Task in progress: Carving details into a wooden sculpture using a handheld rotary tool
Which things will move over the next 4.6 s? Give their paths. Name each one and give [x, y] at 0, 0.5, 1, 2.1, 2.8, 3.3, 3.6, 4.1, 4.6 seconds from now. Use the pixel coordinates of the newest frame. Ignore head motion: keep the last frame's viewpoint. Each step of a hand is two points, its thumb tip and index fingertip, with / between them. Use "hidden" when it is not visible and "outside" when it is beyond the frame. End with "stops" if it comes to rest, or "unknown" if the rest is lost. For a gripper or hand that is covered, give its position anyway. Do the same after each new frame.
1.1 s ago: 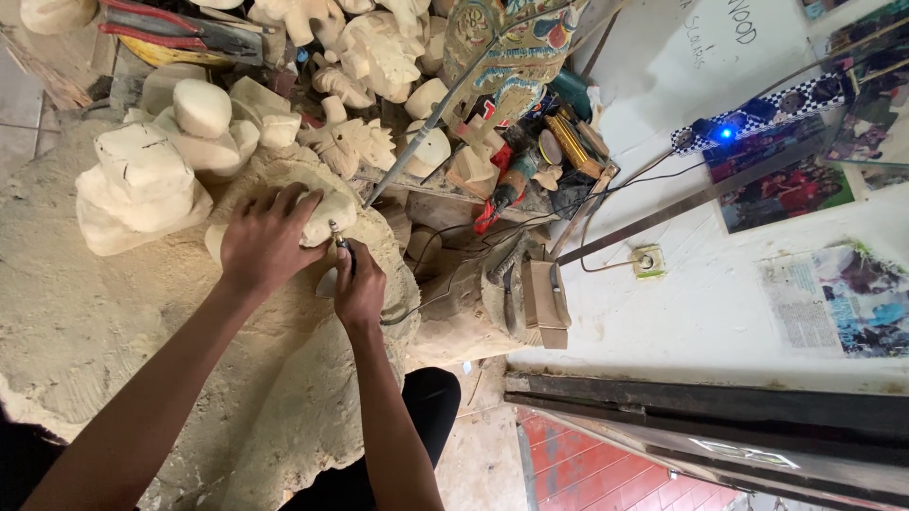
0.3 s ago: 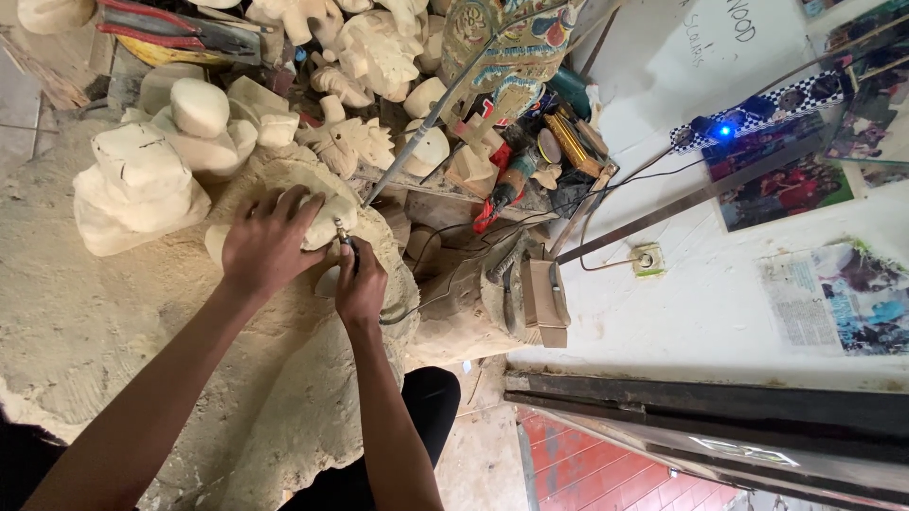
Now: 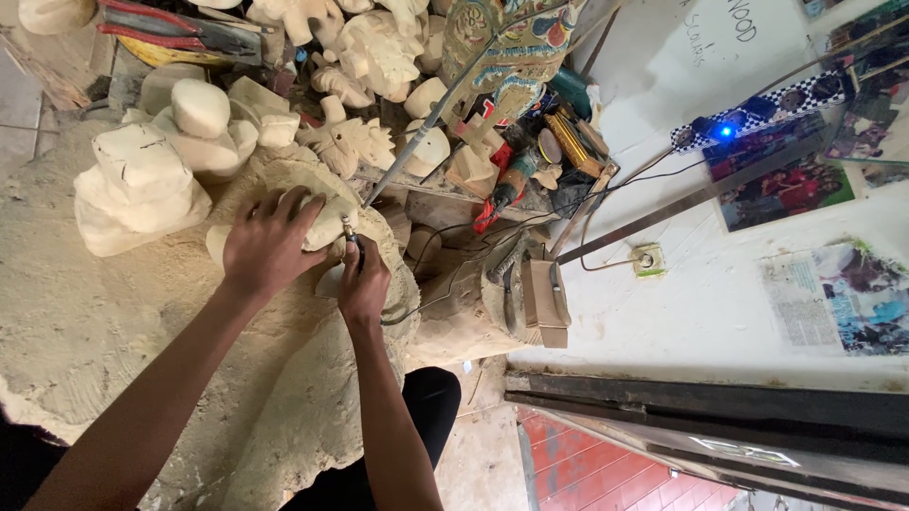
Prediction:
left hand: [333, 240]/[323, 197] [330, 238]/[321, 198] [332, 238]/[321, 199] [331, 239]/[318, 198] [323, 250]/[308, 179] [319, 235]/[318, 174] [315, 254]/[312, 175] [321, 246]/[307, 179] [318, 244]/[305, 183]

